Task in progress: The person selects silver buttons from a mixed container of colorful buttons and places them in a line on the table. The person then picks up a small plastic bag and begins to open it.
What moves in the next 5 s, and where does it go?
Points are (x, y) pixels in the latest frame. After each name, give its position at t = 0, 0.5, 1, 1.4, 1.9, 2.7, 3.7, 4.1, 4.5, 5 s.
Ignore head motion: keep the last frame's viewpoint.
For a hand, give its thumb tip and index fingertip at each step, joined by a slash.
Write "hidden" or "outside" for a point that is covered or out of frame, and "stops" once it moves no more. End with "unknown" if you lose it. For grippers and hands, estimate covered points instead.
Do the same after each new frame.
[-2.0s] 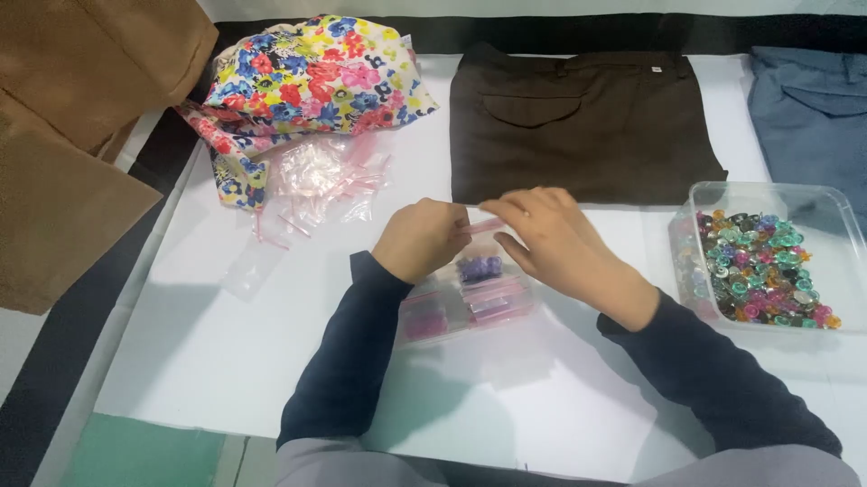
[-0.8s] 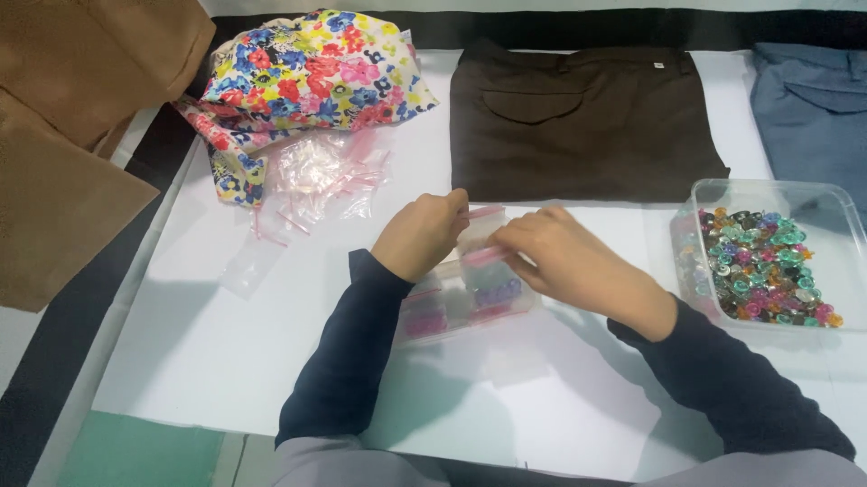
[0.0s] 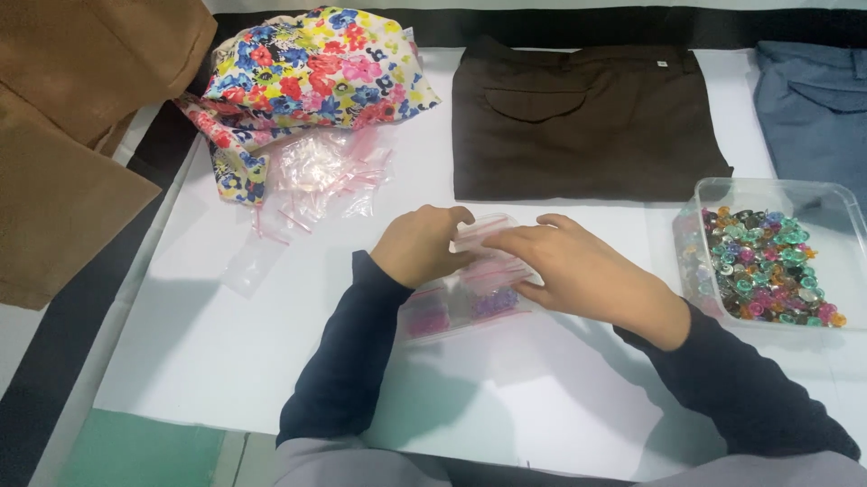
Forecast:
clear plastic box holding zip bags: (462, 289) (462, 289) (462, 289) (462, 289) (446, 280) (308, 283) (303, 281) stops
small zip bag of purple buttons: (493, 289) (494, 292) (495, 291) (324, 262) (324, 262) (324, 262) (324, 262) (324, 262) (324, 262) hidden
left hand: (472, 255)/(471, 225) (482, 278)/(488, 238) (465, 254)/(470, 241) (474, 262)/(485, 226) (417, 350)/(385, 286) (313, 347)/(280, 340) (362, 353)/(276, 359) (450, 337)/(414, 300) (579, 325)/(575, 271) (767, 291)/(797, 224)
right hand: (520, 289)/(489, 249) (516, 313)/(511, 304) (525, 290)/(520, 289) (496, 317)/(492, 254) (530, 281)/(517, 248) (361, 217)/(333, 224) (376, 232)/(352, 232) (441, 295)/(424, 279) (596, 338)/(580, 306) (811, 312)/(808, 256)

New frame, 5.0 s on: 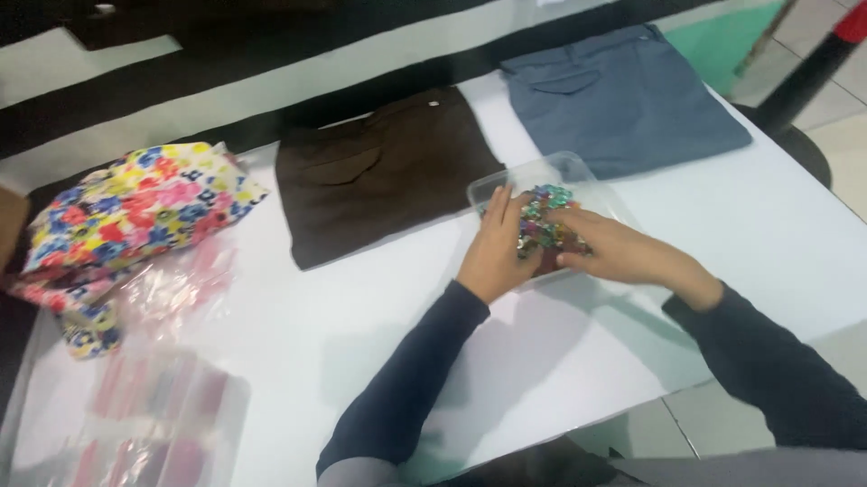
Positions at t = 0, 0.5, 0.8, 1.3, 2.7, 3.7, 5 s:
left hand: (537, 253)/(528, 197) (543, 272)/(532, 207) (537, 256)/(531, 215) (533, 212)/(529, 194) (541, 224)/(558, 183) (539, 212)/(540, 197) (544, 228)/(541, 214)
right hand: (553, 259)/(542, 217) (548, 278)/(535, 200) (552, 252)/(535, 199) (551, 223)/(539, 200) (558, 208)/(549, 192) (560, 218)/(549, 192) (571, 208)/(557, 182)

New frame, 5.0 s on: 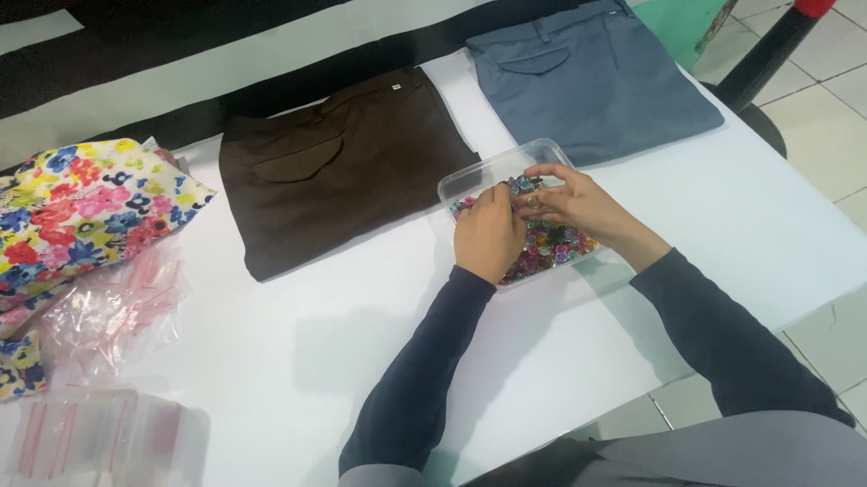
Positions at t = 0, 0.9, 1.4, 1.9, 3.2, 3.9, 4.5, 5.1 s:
silver button: hidden (507, 180) (407, 254) (398, 272) stops
left hand: (513, 220)/(509, 205) (511, 181)/(503, 176) (414, 258)/(405, 253) (400, 274)/(400, 269) (435, 290)/(429, 275) (506, 253)/(499, 232) (506, 228)/(504, 224) (509, 199)/(509, 191)
right hand: (540, 197)/(525, 170) (506, 169)/(496, 174) (418, 273)/(403, 250) (404, 273)/(405, 272) (445, 310)/(433, 297) (509, 241)/(493, 208) (525, 218)/(514, 207) (539, 198)/(520, 187)

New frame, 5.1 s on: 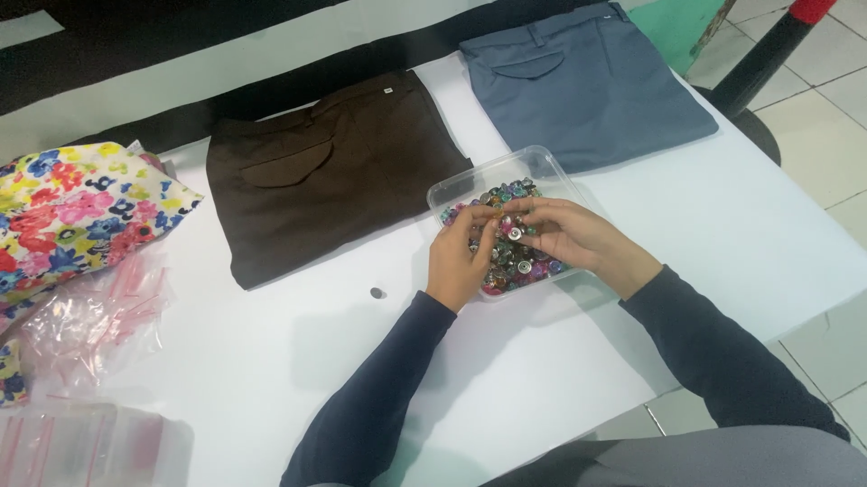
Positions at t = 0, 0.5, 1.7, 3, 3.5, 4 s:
silver button: hidden hidden (487, 215) (384, 277) stops
left hand: (494, 222)/(494, 213) (502, 233)/(501, 220) (483, 221)/(486, 215) (370, 279)/(374, 276) stops
right hand: (525, 219)/(506, 207) (521, 209)/(504, 210) (486, 222)/(482, 206) (384, 275)/(392, 273) (380, 277)/(394, 274) (384, 272)/(395, 268)

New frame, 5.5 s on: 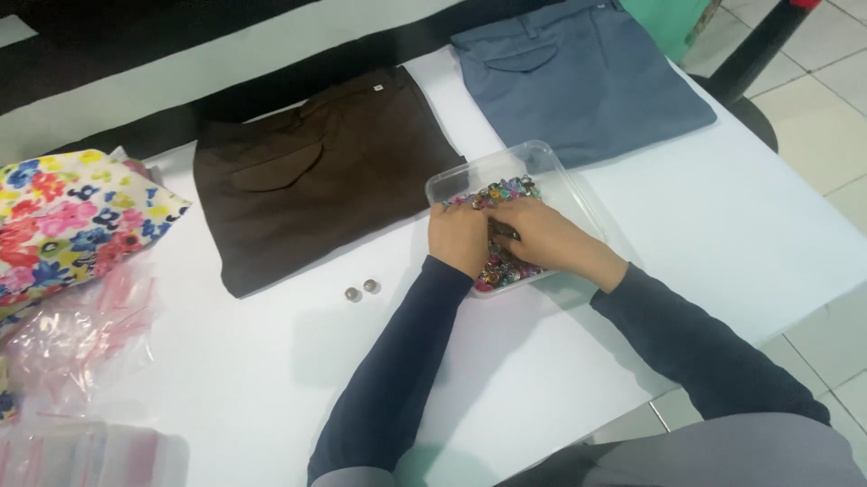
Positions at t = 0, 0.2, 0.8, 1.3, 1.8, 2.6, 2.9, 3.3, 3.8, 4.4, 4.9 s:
silver button: (352, 294) (352, 294) (352, 294) (352, 294) (352, 294) (352, 294) (352, 294) (354, 290) (348, 294) (333, 297) (337, 298)
silver button: hidden hidden hidden (498, 213) (494, 200) (363, 285) (378, 271) (376, 273) (390, 275) stops
left hand: (474, 235)/(475, 233) (474, 233)/(477, 230) (492, 234)/(483, 218) (493, 220)/(498, 208) (487, 214)/(487, 208) (363, 298)/(358, 294) (316, 299)/(305, 279) (347, 304)/(339, 292) (352, 302)/(338, 290) (348, 304)/(339, 291) (362, 312)/(352, 285)
right hand: (494, 239)/(484, 218) (500, 238)/(490, 221) (503, 213)/(496, 207) (499, 216)/(493, 223) (498, 193)/(493, 202) (377, 315)/(357, 294) (364, 300)/(358, 271) (357, 295)/(361, 280) (362, 296)/(360, 274) (377, 288)/(376, 272) (386, 311)/(384, 263)

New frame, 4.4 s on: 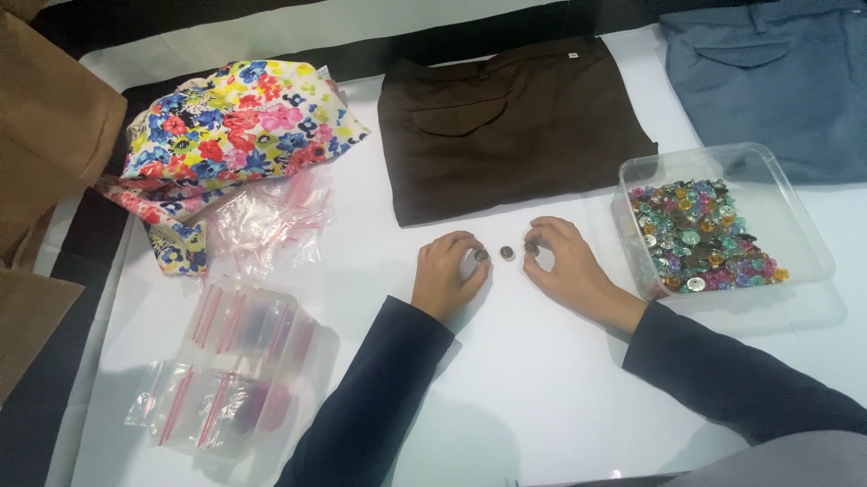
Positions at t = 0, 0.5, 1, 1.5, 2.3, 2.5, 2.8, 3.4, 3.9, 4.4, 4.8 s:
silver button: (481, 254) (505, 256) (505, 256) (505, 256) (505, 256) (505, 256) (505, 256) (505, 256) (505, 256) (457, 254) (458, 256)
silver button: hidden hidden hidden hidden hidden hidden (704, 209) (672, 210) (592, 232) (535, 248) (531, 249)
left hand: (487, 266)/(481, 250) (499, 277)/(502, 248) (626, 303)/(638, 285) (652, 236)/(643, 207) (675, 226)/(680, 205) (692, 225)/(690, 196) (697, 217)/(693, 205) (663, 218)/(663, 215) (492, 268)/(492, 269) (463, 261)/(460, 250) (468, 263)/(462, 251)
right hand: (528, 258)/(527, 243) (539, 282)/(546, 235) (679, 254)/(682, 207) (691, 232)/(664, 211) (703, 219)/(688, 204) (708, 213)/(694, 198) (708, 215)/(695, 197) (678, 220)/(671, 202) (543, 272)/(530, 248) (507, 262)/(510, 239) (506, 261)/(508, 245)

